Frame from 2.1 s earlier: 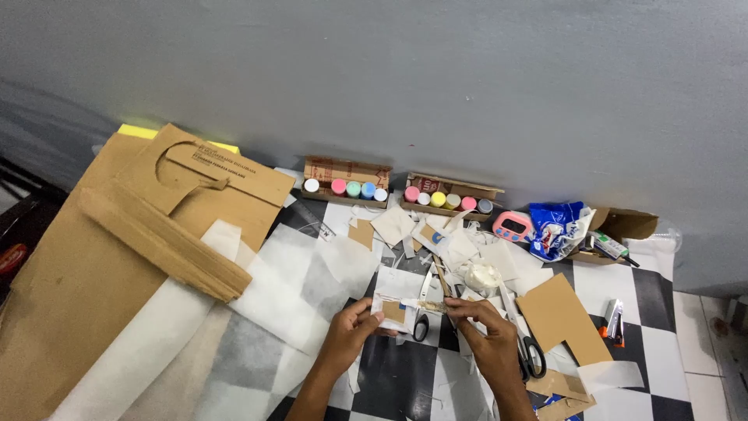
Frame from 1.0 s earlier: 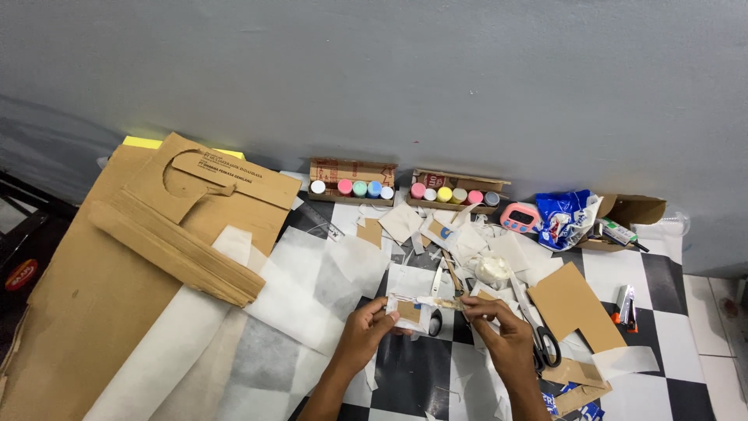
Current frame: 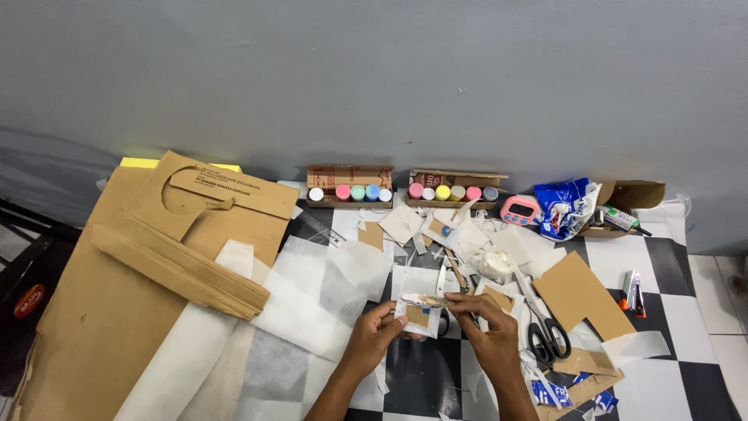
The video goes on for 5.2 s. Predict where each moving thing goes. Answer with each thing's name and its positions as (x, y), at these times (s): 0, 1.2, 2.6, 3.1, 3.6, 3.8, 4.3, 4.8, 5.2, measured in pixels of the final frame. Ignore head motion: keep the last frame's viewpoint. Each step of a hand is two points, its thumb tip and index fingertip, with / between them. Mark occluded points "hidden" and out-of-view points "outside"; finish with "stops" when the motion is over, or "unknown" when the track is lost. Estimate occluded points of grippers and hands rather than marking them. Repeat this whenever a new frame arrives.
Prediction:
wooden glue spreader stick: (431, 301) (457, 305) (523, 268) (523, 268) (523, 268) (524, 267) (525, 267) (520, 275) (524, 279)
right hand: (455, 316)/(451, 313) (480, 322)/(476, 317) (443, 321)/(443, 304) (438, 316)/(440, 307) (521, 276)/(543, 260) (526, 273)/(533, 267) (534, 277)/(538, 265) (533, 285)/(532, 272) (547, 290)/(538, 278)

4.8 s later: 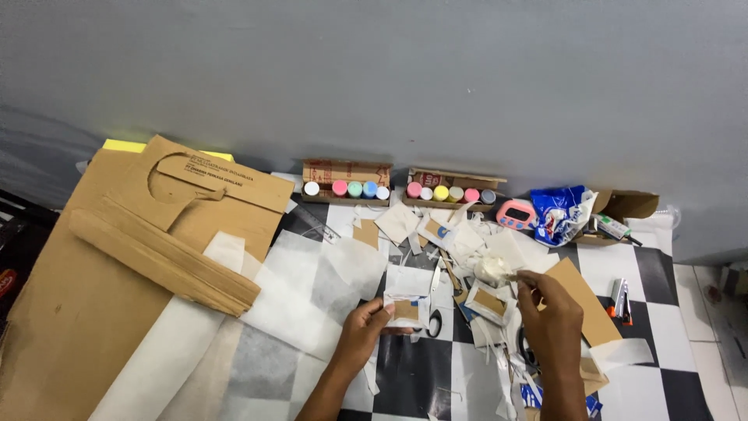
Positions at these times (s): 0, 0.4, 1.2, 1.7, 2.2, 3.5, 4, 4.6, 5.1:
wooden glue spreader stick: (510, 277) (513, 282) (450, 298) (448, 300) (432, 296) (454, 296) (449, 295) (518, 269) (515, 267)
right hand: (522, 288)/(521, 275) (534, 293)/(526, 281) (472, 307)/(465, 296) (468, 306)/(462, 296) (448, 302)/(442, 292) (473, 302)/(471, 293) (466, 302)/(462, 291) (534, 276)/(533, 266) (522, 267)/(534, 261)

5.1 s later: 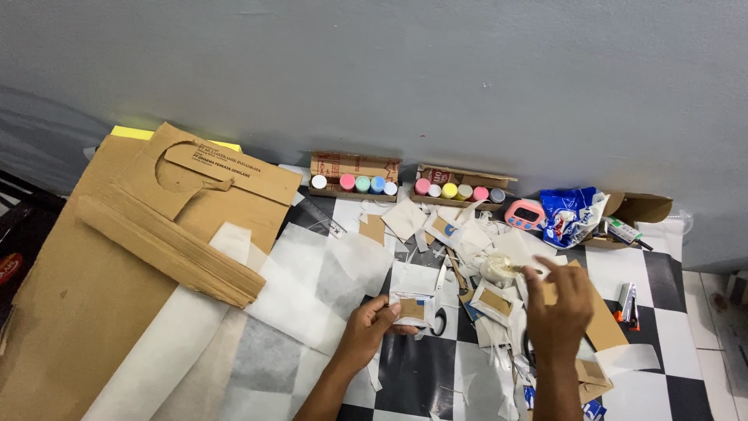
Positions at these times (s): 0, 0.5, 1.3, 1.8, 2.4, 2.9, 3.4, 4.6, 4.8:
small cardboard piece wrapped in white paper: (411, 309) (411, 308) (410, 304) (411, 305) (414, 316) (415, 324) (416, 327) stops
left hand: (397, 308)/(401, 315) (396, 309)/(405, 312) (405, 316)/(406, 304) (403, 317)/(405, 304) (405, 322)/(407, 306) (405, 328)/(402, 305) (407, 331)/(409, 313) stops
right hand: (527, 268)/(539, 263) (422, 321)/(427, 319) (420, 319)/(426, 325) (420, 319)/(429, 331) (453, 300)/(432, 314) (433, 310)/(427, 315) (428, 316)/(428, 320) (419, 311)/(418, 320) (418, 313)/(420, 319)

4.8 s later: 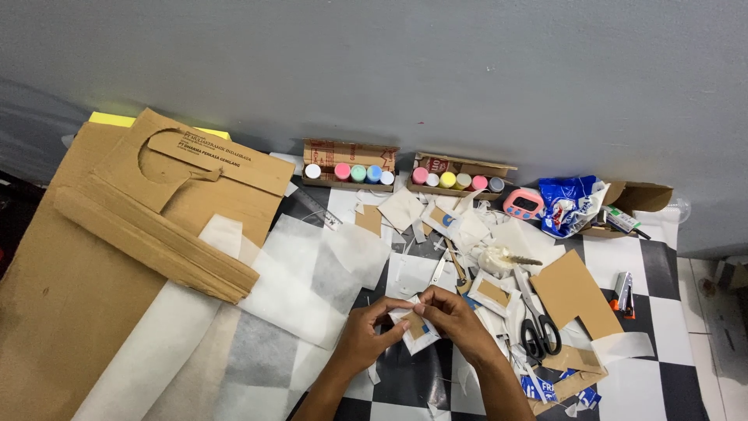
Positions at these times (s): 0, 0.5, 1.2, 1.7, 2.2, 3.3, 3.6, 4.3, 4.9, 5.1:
left hand: (407, 328)/(411, 310) (406, 326)/(412, 300) (405, 322)/(410, 294) (403, 322)/(409, 293) (404, 320)/(409, 292) (405, 326)/(405, 282) (406, 331)/(406, 282) (408, 334)/(410, 286) (409, 336)/(409, 314) (409, 338)/(409, 321)
right hand: (418, 306)/(420, 312) (418, 306)/(419, 312) (425, 318)/(425, 319) (423, 319)/(423, 316) (426, 318)/(429, 326) (421, 317)/(427, 326) (425, 318)/(427, 322) (422, 317)/(424, 316) (419, 316)/(429, 324) (418, 316)/(429, 324)

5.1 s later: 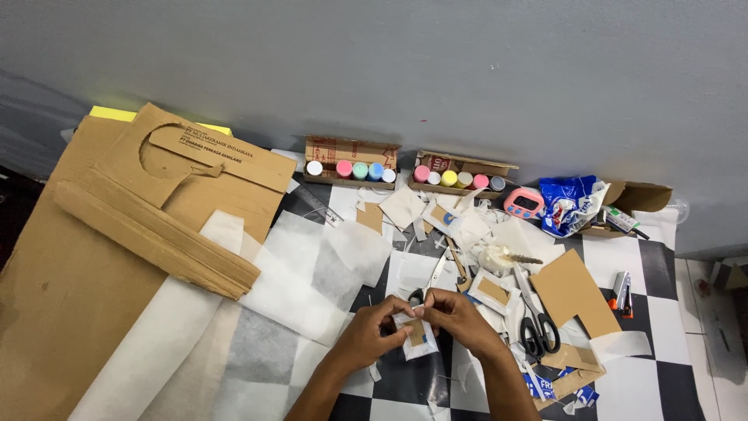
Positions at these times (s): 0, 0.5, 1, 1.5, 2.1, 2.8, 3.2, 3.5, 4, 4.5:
small cardboard piece wrapped in white paper: (416, 332) (415, 331) (415, 332) (414, 321) (414, 316) (411, 306) (410, 304) (414, 302) (411, 303) (404, 296)
left hand: (408, 334)/(409, 318) (408, 332)/(405, 304) (406, 335)/(406, 305) (406, 322)/(413, 304) (404, 318)/(413, 298) (399, 306)/(402, 271) (394, 299)/(396, 267) (392, 300)/(406, 293) (394, 292)/(407, 298) (387, 283)/(401, 274)
right hand: (417, 312)/(427, 321) (424, 295)/(426, 313) (425, 307)/(424, 314) (432, 300)/(429, 315) (428, 327)/(433, 328) (426, 320)/(427, 315) (427, 314)/(426, 310) (433, 311)/(434, 299) (446, 308)/(446, 287) (444, 312)/(449, 292)

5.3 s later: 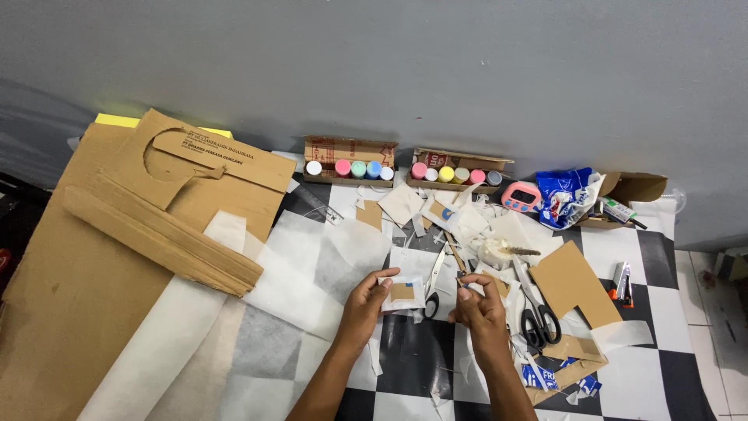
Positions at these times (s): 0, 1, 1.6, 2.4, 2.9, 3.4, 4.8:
left hand: (388, 282)/(400, 272) (389, 284)/(400, 272) (387, 284)/(401, 273) (391, 287)/(405, 278) (386, 289)/(406, 283) (395, 291)/(405, 280) (401, 306)/(395, 289)
right hand: (462, 290)/(461, 279) (465, 283)/(458, 298) (442, 292)/(439, 297) (425, 292)/(425, 287) (429, 291)/(429, 293) (431, 294)/(429, 297) (429, 295)/(425, 284)

